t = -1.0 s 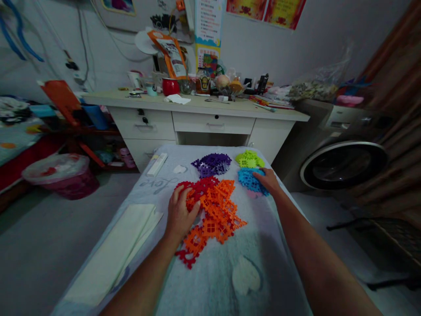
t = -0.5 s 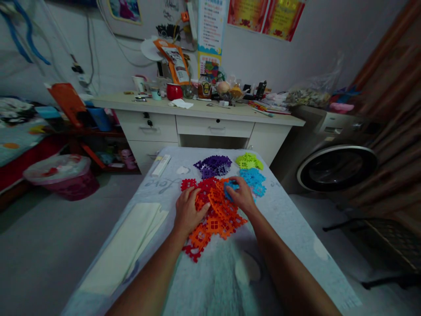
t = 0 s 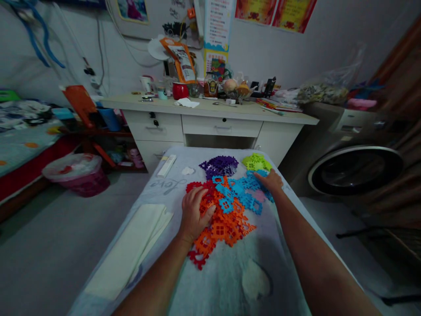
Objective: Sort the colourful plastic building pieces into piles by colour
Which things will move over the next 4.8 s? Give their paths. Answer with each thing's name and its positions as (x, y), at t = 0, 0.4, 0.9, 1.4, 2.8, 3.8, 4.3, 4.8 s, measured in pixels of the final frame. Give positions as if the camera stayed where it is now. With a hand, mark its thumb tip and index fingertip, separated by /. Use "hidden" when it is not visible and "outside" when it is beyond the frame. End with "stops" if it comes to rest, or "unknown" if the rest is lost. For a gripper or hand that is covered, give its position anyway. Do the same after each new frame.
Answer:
bunch of light blue building pieces: (242, 190) (242, 191) (221, 187) (211, 203) (203, 191) (201, 193) hidden hidden
bunch of purple building pieces: (220, 166) (220, 166) (220, 166) (220, 166) (215, 168) (220, 179) (219, 193) (220, 205)
heap of mixed-colour building pieces: (218, 219) (219, 218) (216, 217) (216, 215) (220, 212) (219, 214) (221, 213) (223, 212)
left hand: (212, 206)/(208, 191) (215, 212)/(213, 196) (200, 199)/(198, 186) (202, 200)/(194, 184) (204, 199)/(197, 187) (210, 203)/(204, 190) (200, 198)/(200, 188) (210, 204)/(206, 194)
right hand: (254, 174)/(268, 170) (250, 181)/(257, 173) (217, 195)/(219, 179) (218, 215)/(216, 193) (216, 164)/(220, 159) (212, 165)/(220, 159) (219, 186)/(213, 181) (221, 224)/(215, 199)

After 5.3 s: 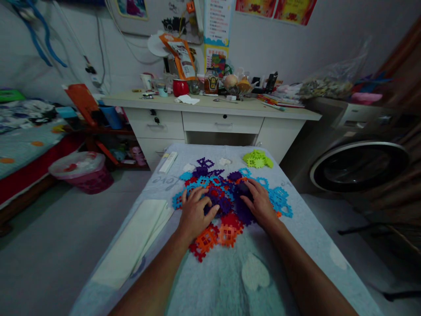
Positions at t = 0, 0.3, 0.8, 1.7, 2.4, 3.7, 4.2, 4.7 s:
bunch of purple building pieces: (229, 199) (232, 200) (230, 202) (233, 204) (236, 197) (219, 190) (223, 192) (223, 192)
heap of mixed-colour building pieces: (226, 205) (227, 206) (228, 205) (226, 206) (226, 201) (221, 196) (226, 197) (226, 197)
left hand: (216, 206)/(212, 208) (210, 192)/(203, 182) (225, 180)/(228, 175) (217, 209)/(219, 200) (214, 195)/(218, 178) (212, 195)/(204, 180) (206, 188)/(203, 180) (207, 188)/(203, 180)
right hand: (243, 195)/(243, 182) (257, 189)/(262, 182) (243, 198)/(247, 183) (244, 196)/(248, 185) (244, 196)/(249, 184) (223, 182)/(220, 175) (249, 155)/(251, 152) (255, 149)/(261, 151)

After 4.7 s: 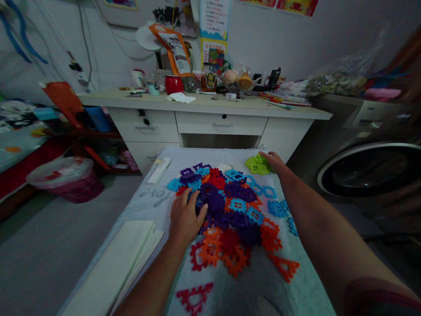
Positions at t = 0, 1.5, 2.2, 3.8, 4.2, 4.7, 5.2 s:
bunch of lime green building pieces: (259, 164) hidden (253, 188) (229, 205) (228, 203) (220, 220) (221, 204)
heap of mixed-colour building pieces: (228, 215) (228, 215) (229, 215) (227, 221) (226, 220) (223, 230) (224, 223)
left hand: (204, 204)/(199, 193) (204, 204)/(199, 193) (203, 203)/(199, 193) (190, 197)/(190, 191) (197, 198)/(194, 190) (188, 197)/(192, 190) (198, 200)/(195, 190)

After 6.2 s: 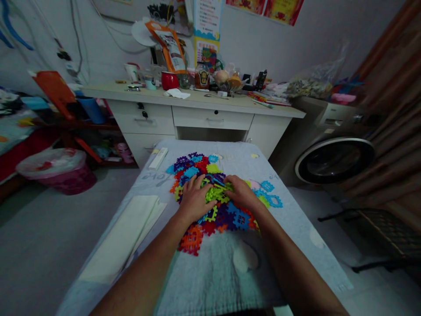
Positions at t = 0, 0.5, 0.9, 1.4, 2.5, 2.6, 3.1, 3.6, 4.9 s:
heap of mixed-colour building pieces: (214, 198) (213, 198) (212, 197) (211, 197) (217, 203) (217, 203) (215, 201) (213, 201) (218, 187)
left hand: (214, 202)/(213, 188) (194, 180)/(195, 179) (195, 180)/(194, 181) (192, 183)/(192, 181) (215, 185)/(215, 182) (209, 170)/(212, 170) (208, 174)/(205, 174) (215, 193)/(215, 185) (212, 200)/(206, 184)
right hand: (226, 193)/(222, 184) (233, 185)/(230, 178) (214, 197)/(211, 187) (221, 178)/(226, 175) (246, 194)/(247, 183) (248, 203)/(252, 185) (238, 217)/(243, 187) (232, 179)/(233, 167) (238, 189)/(238, 180)

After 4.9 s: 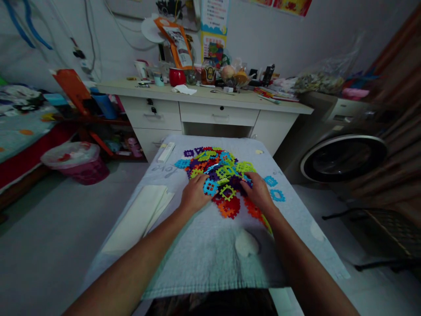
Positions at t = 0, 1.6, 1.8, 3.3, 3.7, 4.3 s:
heap of mixed-colour building pieces: (222, 180) (217, 175) (217, 175) (217, 181) (215, 179) (211, 184)
left hand: (216, 192)/(211, 177) (214, 168)/(208, 157) (213, 166)/(208, 156) (207, 177)/(196, 162) unknown
right hand: (241, 182)/(242, 173) (217, 180)/(229, 160) (222, 177)/(229, 160) (218, 163)/(218, 160) (214, 163)/(210, 163) (202, 152)/(208, 145)

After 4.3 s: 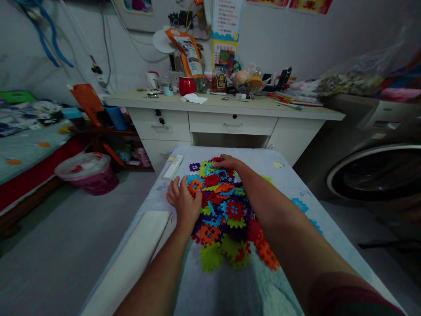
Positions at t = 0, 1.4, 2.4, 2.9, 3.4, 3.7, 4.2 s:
heap of mixed-colour building pieces: (224, 207) (234, 210) (233, 217) (238, 226) (234, 218) (235, 218) (239, 212)
left hand: (197, 190)/(187, 177) (203, 169)/(201, 165) (220, 186)/(217, 171) (246, 199)/(247, 185) (209, 290)/(210, 223) (220, 258)/(219, 211) (238, 223)/(231, 195)
right hand: (213, 167)/(219, 157) (278, 206)/(273, 195) (266, 206)/(269, 191) (270, 204)/(272, 186) (269, 209)/(271, 200) (255, 206)/(260, 189) (252, 197)/(252, 184)

